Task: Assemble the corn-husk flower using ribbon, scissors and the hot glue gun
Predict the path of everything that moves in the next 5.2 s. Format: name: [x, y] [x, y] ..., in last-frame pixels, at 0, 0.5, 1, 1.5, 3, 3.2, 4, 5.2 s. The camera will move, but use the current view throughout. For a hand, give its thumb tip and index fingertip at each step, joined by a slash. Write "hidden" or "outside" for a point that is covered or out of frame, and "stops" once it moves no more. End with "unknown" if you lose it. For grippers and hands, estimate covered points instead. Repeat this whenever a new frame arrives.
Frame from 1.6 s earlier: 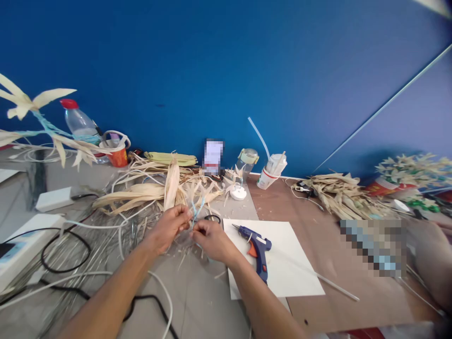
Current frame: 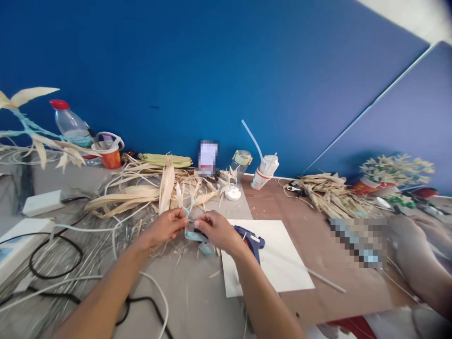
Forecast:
small corn-husk blossom: [222, 188] [222, 188] [224, 188] [235, 176] [192, 213] [194, 211] [194, 210] [200, 206]
right hand: [197, 223]/[200, 230] [236, 196]/[232, 200] [232, 190]/[230, 188] [229, 188]/[231, 192] [194, 225]/[200, 231] stops

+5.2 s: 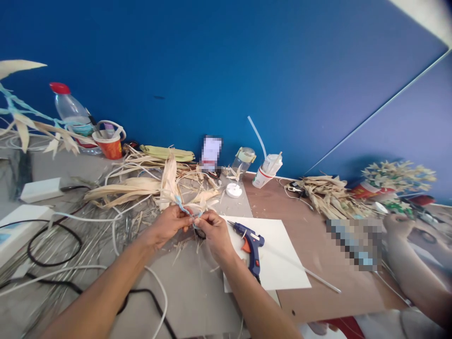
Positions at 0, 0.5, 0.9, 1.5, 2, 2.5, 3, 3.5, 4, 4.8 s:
corn-husk flower stem with light blue ribbon: [184, 208] [182, 208] [179, 206] stops
blue hot glue gun: [251, 240] [251, 240] [251, 240] [251, 240] [276, 232] [226, 227] [219, 228] [217, 229] stops
left hand: [198, 218]/[193, 217] [196, 218]/[190, 216] [194, 215]/[188, 212] stops
right hand: [196, 220]/[198, 225] [203, 223]/[199, 219] [242, 229]/[235, 231] [249, 248]/[257, 257] [287, 233]/[269, 231] [219, 236]/[216, 236] [213, 235]/[212, 234] [210, 237]/[209, 233] stops

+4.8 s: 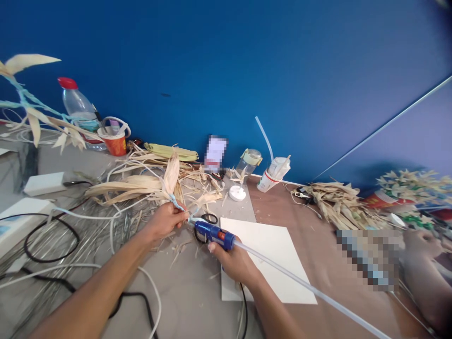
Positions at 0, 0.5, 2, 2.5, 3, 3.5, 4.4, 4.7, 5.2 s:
corn-husk flower stem with light blue ribbon: [177, 204] [177, 204] [176, 204] [177, 204] [178, 206] [183, 208] [190, 210] stops
blue hot glue gun: [217, 235] [218, 235] [259, 242] [253, 248] stops
left hand: [192, 215]/[186, 212] [192, 213]/[186, 212] [191, 212]/[185, 210] [193, 214]/[187, 212] [193, 216]/[187, 214] [192, 219]/[189, 218] [198, 224]/[194, 219] [191, 224]/[198, 221] [197, 217]/[193, 220]
right hand: [209, 242]/[208, 238] [211, 242]/[209, 239] [256, 249]/[252, 251] [258, 258]/[258, 273] [196, 221]/[195, 232] [194, 221]/[195, 232] [194, 231]/[185, 236] [192, 232]/[194, 237] [197, 226]/[195, 227]

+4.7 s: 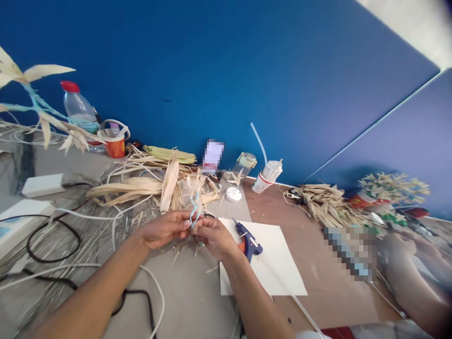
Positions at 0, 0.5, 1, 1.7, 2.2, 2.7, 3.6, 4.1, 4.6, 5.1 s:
right hand: [193, 230]/[196, 235] [197, 225]/[195, 226] [207, 216]/[201, 218] [205, 224]/[202, 226] [206, 216]/[208, 231] [202, 224]/[199, 223] [195, 224]/[198, 232] stops

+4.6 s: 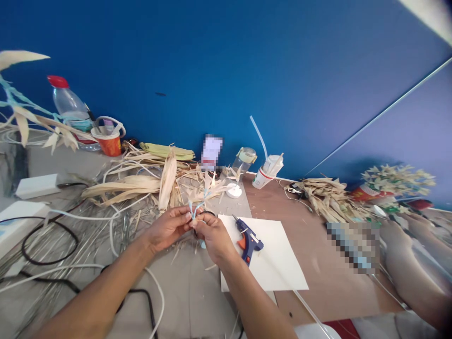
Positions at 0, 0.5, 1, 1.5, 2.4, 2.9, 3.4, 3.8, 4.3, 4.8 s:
corn-husk flower stem with light blue ribbon: [194, 210] [194, 209] [193, 210] [193, 210] [194, 208] [192, 210] [193, 207] [204, 211] stops
left hand: [195, 215]/[198, 214] [195, 218]/[197, 216] [195, 221]/[194, 225] [198, 220]/[193, 223] [199, 216]/[195, 218] [195, 219]/[197, 220] [198, 218]/[193, 221] [201, 218]/[196, 221] stops

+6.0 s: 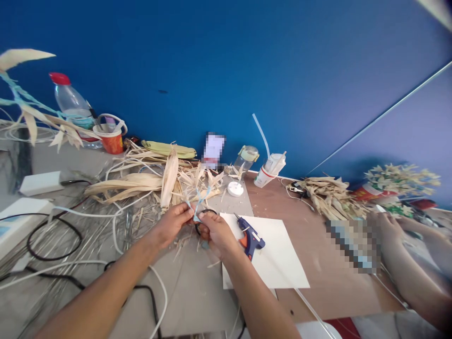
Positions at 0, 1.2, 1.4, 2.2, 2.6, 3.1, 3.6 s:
corn-husk flower stem with light blue ribbon: [197, 207] [200, 200] [199, 196] [193, 198] [192, 198] [196, 197] [191, 195]
left hand: [199, 210]/[198, 213] [197, 210]/[194, 208] [196, 209]/[193, 207] [199, 215]/[199, 219] [198, 210]/[197, 214] [195, 209]/[196, 208] [189, 208]/[192, 208]
right hand: [199, 214]/[203, 222] [219, 215]/[215, 214] [203, 210]/[202, 207] [201, 201]/[202, 209] [197, 208]/[197, 212] [198, 216]/[201, 211] [193, 214]/[195, 214]

